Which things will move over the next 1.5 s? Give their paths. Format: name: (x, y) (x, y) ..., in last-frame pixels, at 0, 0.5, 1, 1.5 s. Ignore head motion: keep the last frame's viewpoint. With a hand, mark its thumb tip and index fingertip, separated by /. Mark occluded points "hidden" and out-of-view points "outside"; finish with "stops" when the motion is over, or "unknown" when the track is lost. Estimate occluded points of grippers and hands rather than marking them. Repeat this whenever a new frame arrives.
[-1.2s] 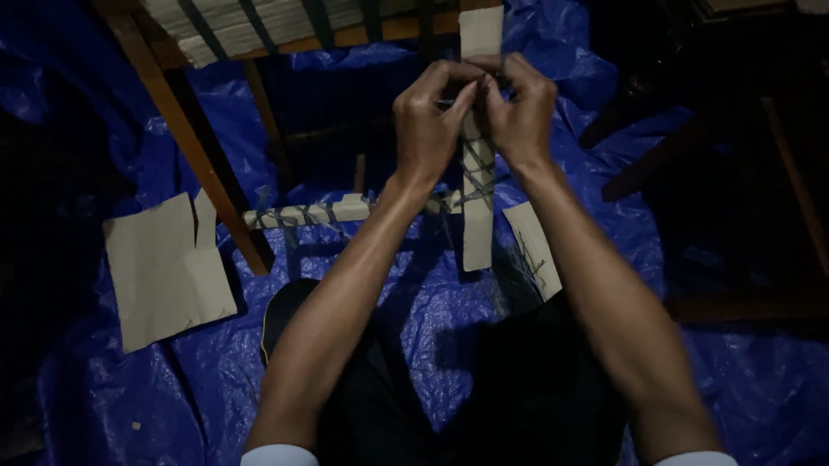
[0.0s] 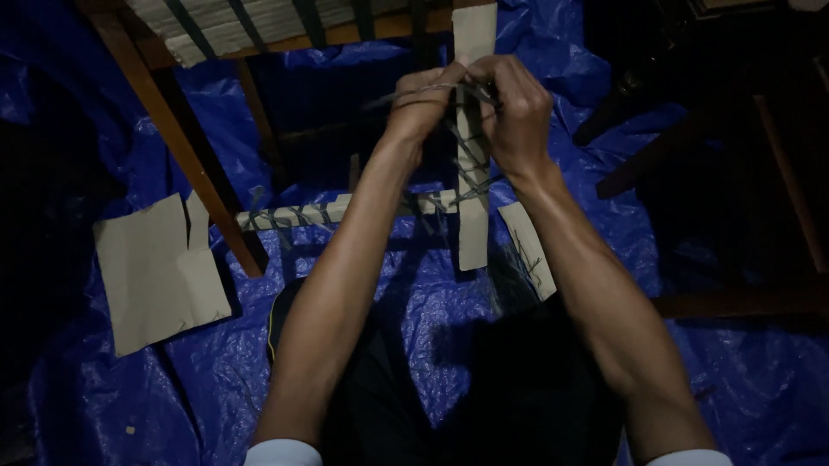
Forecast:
gray plastic twine: (466, 87) (475, 68) (474, 67) (467, 63)
left hand: (465, 62)/(468, 84) (430, 60)/(433, 69) (430, 64)/(431, 67) (446, 68)/(444, 74)
right hand: (481, 85)/(479, 73) (510, 74)/(511, 77) (492, 73)/(495, 75) (483, 54)/(488, 55)

